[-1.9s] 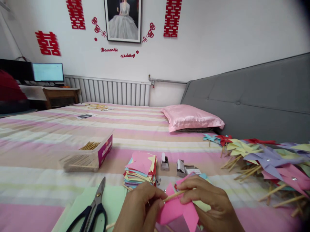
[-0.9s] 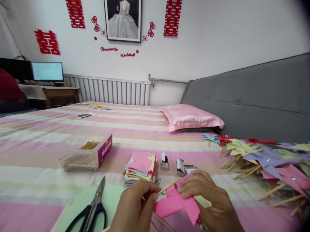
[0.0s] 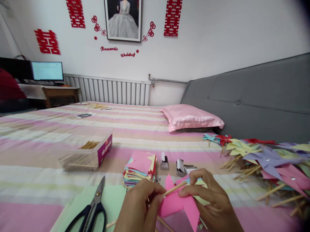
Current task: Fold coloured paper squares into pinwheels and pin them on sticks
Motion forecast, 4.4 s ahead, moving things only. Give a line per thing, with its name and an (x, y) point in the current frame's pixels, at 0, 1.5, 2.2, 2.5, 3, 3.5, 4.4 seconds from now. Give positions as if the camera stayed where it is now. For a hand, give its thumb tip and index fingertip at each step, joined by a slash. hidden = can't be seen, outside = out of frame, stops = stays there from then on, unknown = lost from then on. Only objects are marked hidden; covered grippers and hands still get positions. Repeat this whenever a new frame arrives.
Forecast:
bright pink paper pinwheel on a wooden stick: (177, 202) (178, 205) (180, 204) (180, 205) (182, 202) (187, 192) (192, 153)
left hand: (160, 194)/(167, 197) (164, 197)/(170, 202) (164, 196)/(171, 201) (164, 197)/(173, 201) (168, 199)/(177, 204) (171, 195)/(178, 191) (187, 185)/(187, 183)
right hand: (187, 193)/(182, 196) (186, 195)/(182, 201) (186, 195)/(182, 197) (187, 195)/(183, 198) (190, 192)/(193, 194) (193, 181)/(199, 178) (209, 165)/(205, 169)

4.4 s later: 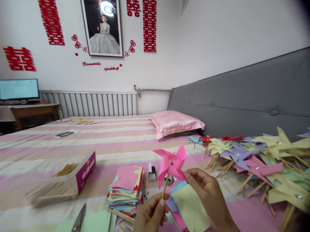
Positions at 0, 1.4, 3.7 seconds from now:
left hand: (167, 198)/(170, 196) (169, 200)/(173, 199) (176, 204)/(179, 202)
right hand: (184, 173)/(184, 178) (180, 180)/(187, 180) (191, 165)/(185, 162)

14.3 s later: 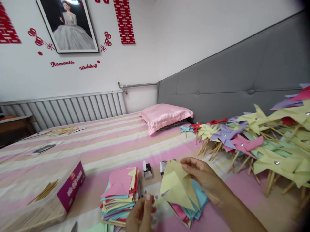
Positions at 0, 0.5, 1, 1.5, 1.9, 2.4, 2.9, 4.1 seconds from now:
pale yellow paper square: (176, 185) (155, 201) (153, 210) (159, 218) (159, 218) (161, 218) (161, 217) (155, 205)
left hand: (151, 194)/(154, 200) (153, 195)/(155, 192) (150, 197)/(149, 191) (157, 205)/(158, 195) (157, 206)/(162, 199) (155, 205)/(165, 210) (159, 205)/(166, 212) (157, 201)/(157, 199)
right hand: (183, 164)/(180, 163) (162, 177)/(162, 177) (165, 190)/(161, 192) (176, 219)/(169, 221) (176, 221)/(170, 213) (173, 216)/(176, 215) (171, 216)/(177, 206) (162, 199)/(159, 165)

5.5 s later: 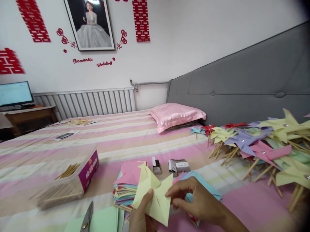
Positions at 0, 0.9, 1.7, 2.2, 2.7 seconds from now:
pale yellow paper square: (154, 195) (160, 194) (162, 193) stops
right hand: (175, 203)/(165, 197) (168, 194)/(173, 197) (169, 190)/(178, 195) (166, 193)/(168, 167) (169, 190)/(169, 162)

